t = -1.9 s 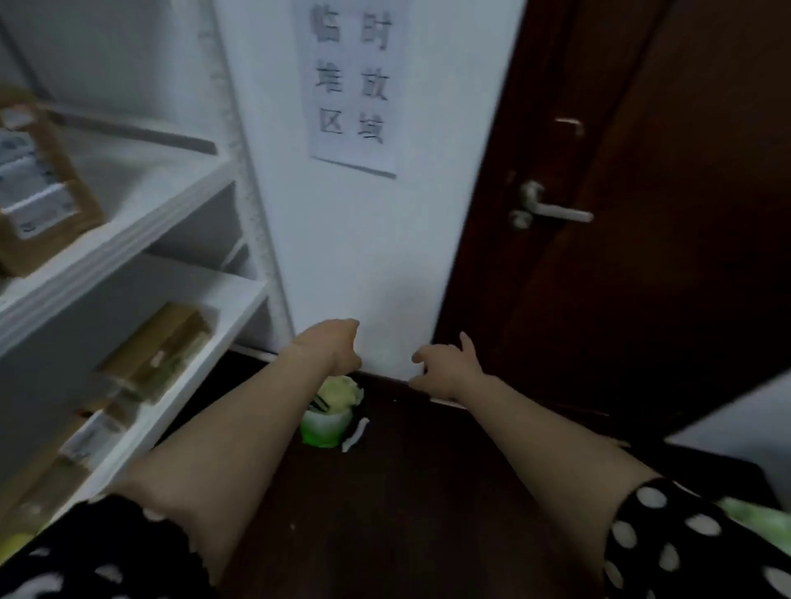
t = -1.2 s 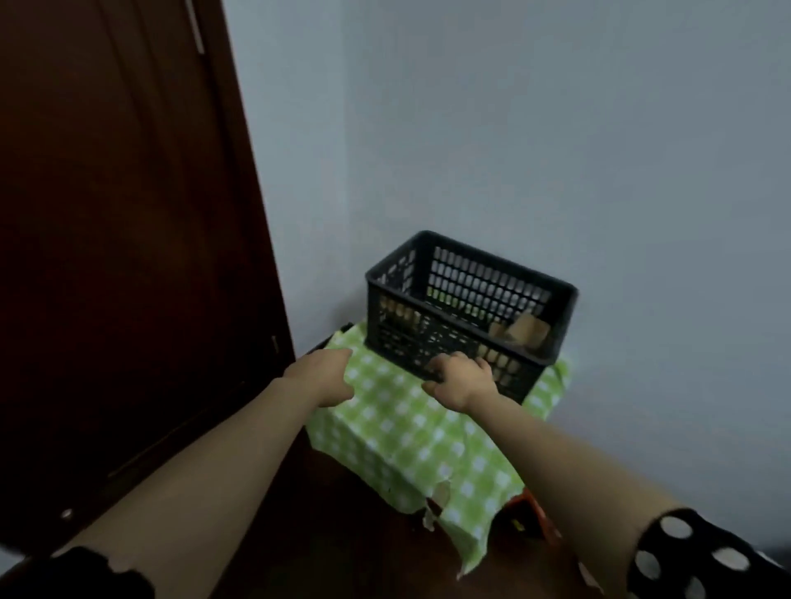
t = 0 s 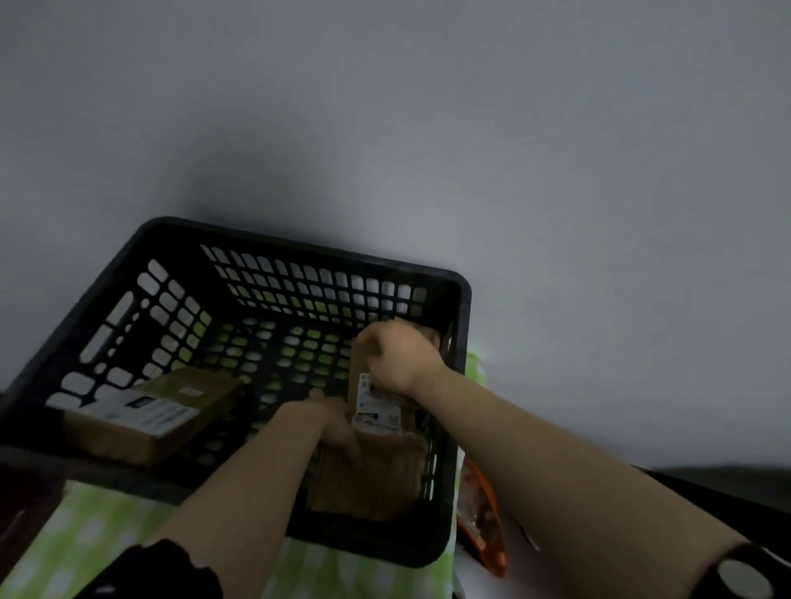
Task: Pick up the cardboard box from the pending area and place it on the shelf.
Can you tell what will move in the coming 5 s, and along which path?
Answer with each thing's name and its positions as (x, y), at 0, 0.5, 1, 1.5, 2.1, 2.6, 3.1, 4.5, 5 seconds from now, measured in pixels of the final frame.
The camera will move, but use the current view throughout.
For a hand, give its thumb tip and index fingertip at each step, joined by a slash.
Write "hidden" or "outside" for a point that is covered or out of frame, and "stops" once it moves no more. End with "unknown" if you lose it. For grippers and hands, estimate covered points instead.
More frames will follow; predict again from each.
small cardboard box with orange tape: (368, 475) (366, 478) (222, 339) hidden hidden hidden hidden hidden hidden
left hand: (365, 457)/(353, 406) (355, 459)/(360, 424) (244, 409)/(208, 391) unknown
right hand: (372, 354)/(357, 333) (378, 351)/(360, 335) (257, 378)/(330, 308) unknown

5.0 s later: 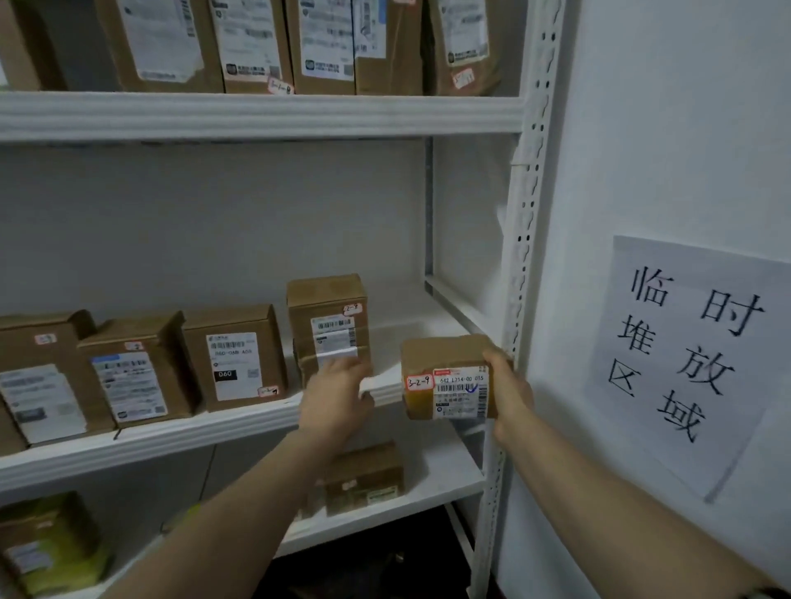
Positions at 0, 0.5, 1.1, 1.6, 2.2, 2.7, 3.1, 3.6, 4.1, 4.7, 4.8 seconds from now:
small cardboard box with orange tape: (447, 378) (421, 346) (399, 336) stops
left hand: (371, 388)/(375, 356) (340, 323)/(346, 278) (329, 315)/(342, 283) (346, 329)/(360, 291) (480, 588)/(506, 558) unknown
right hand: (483, 354)/(474, 372) (447, 325)/(452, 340) (422, 322)/(411, 319) (427, 322)/(438, 312) (558, 597)/outside unknown

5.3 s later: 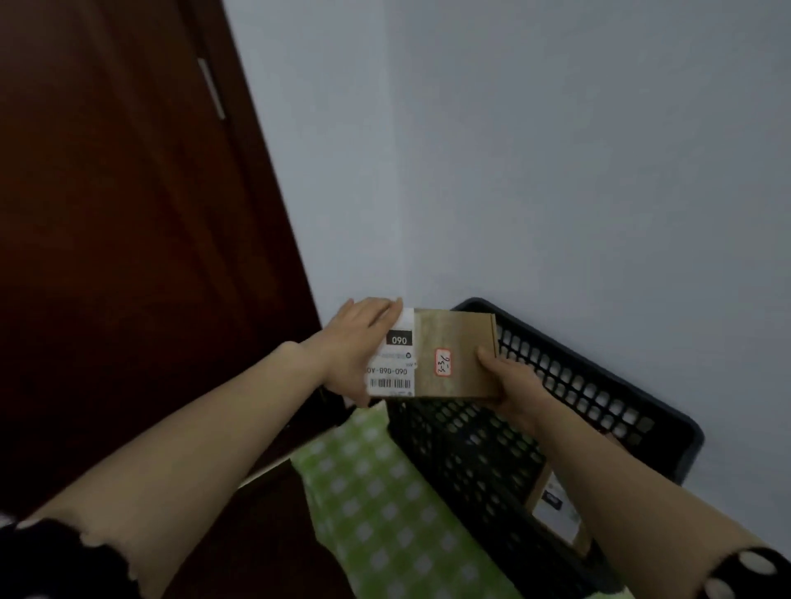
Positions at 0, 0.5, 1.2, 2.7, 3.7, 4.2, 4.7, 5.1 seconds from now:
flat cardboard box with 060 label: (426, 353) (115, 357) outside outside hidden hidden outside outside
left hand: (378, 403)/(398, 293) (25, 404)/outside outside unknown
right hand: (476, 353)/(469, 360) (195, 372)/(205, 366) outside outside unknown

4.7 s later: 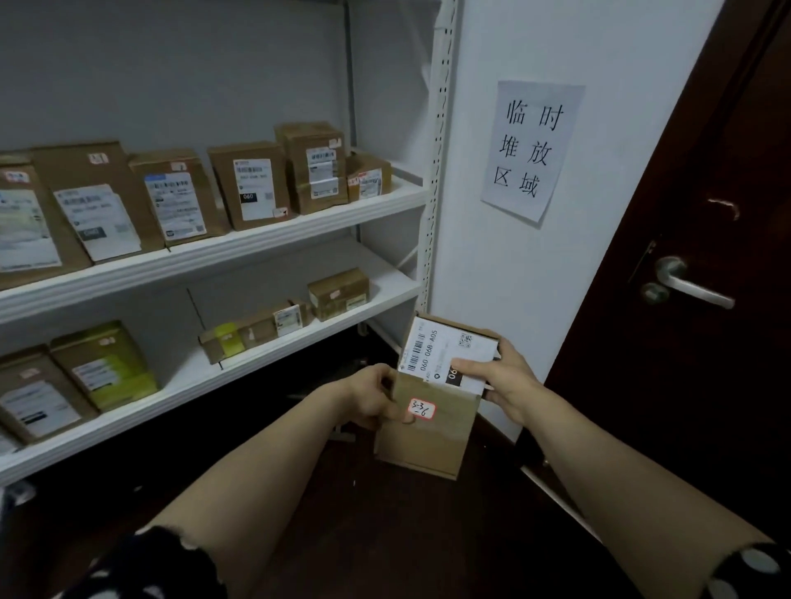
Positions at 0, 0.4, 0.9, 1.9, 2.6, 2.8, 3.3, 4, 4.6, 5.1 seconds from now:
flat cardboard box with 060 label: (436, 395) (447, 351) (440, 310) (391, 295) (385, 307) (380, 313) (315, 340) (219, 399) (266, 398) (324, 378)
left hand: (414, 418)/(407, 388) (436, 358)/(429, 351) (426, 319)/(419, 306) (379, 302)/(375, 300) (366, 329)/(370, 325) (363, 334)/(364, 330) (296, 360)/(298, 359) (188, 428)/(199, 424) (245, 418)/(248, 415) (311, 392)/(308, 392)
right hand: (451, 365)/(471, 334) (460, 327)/(467, 311) (446, 329)/(450, 305) (397, 298)/(397, 293) (397, 305)/(393, 302) (392, 312)/(389, 307) (325, 333)/(326, 328) (228, 395)/(237, 389) (275, 392)/(283, 384) (330, 372)/(338, 370)

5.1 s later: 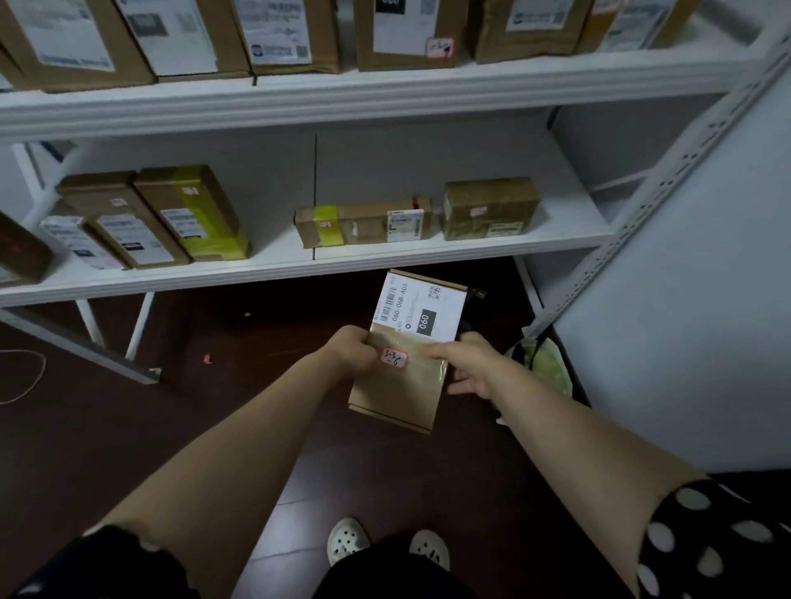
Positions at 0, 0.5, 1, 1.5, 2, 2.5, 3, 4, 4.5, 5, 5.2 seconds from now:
flat cardboard box with 060 label: (408, 351) (420, 339) (424, 261) (421, 235) (411, 189) (407, 186) (408, 187) (371, 166) hidden hidden hidden
long narrow cardboard box with yellow tape: (363, 224) (363, 224) (362, 218) (342, 223) (308, 226) (308, 224) (307, 221) (262, 208) hidden hidden hidden
left hand: (383, 363)/(382, 358) (380, 348)/(385, 349) (350, 229)/(358, 211) (325, 222)/(340, 202) (294, 220)/(303, 207) (295, 223)/(302, 207) (297, 218)/(306, 202) (403, 240)/(411, 230) unknown
right hand: (417, 353)/(433, 343) (436, 327)/(451, 317) (434, 282)/(454, 265) (434, 263)/(446, 243) (425, 216)/(432, 197) (427, 210)/(427, 189) (427, 215)/(427, 195) (526, 258)/(540, 286) unknown

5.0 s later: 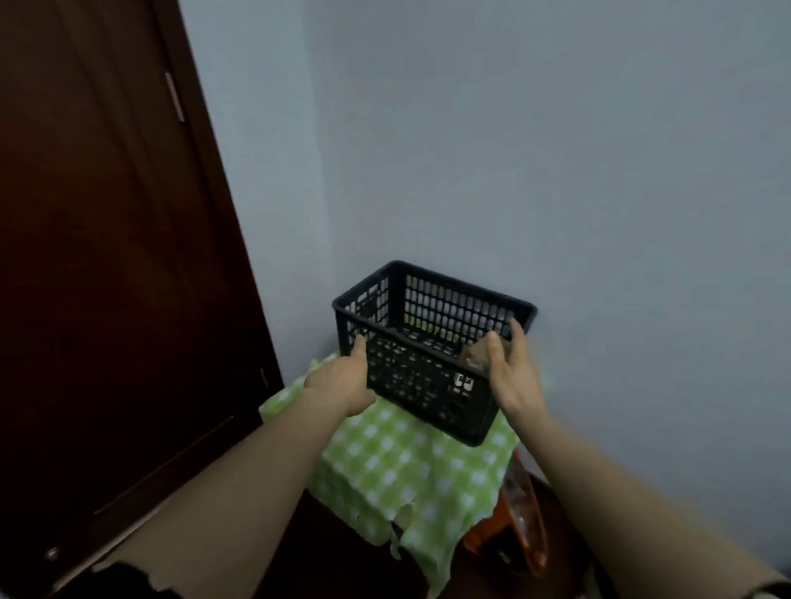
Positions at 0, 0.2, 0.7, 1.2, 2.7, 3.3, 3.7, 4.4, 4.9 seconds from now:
small cardboard box with white label face: (480, 354) (480, 354) (480, 354) (495, 349) (432, 205) (424, 197) (423, 192) (250, 259) outside
left hand: (372, 386)/(358, 327) (425, 352)/(418, 338) (480, 336)/(473, 335) (503, 361)/(476, 333) (441, 207)/(435, 211) (430, 199)/(428, 202) (421, 204)/(423, 199) (257, 268)/(255, 262) outside
right hand: (490, 330)/(512, 316) (538, 320)/(537, 323) (518, 283)/(519, 283) (517, 293)/(515, 287) (426, 226)/(440, 208) (441, 207)/(441, 202) (439, 209)/(432, 197) (285, 267)/(269, 271) outside

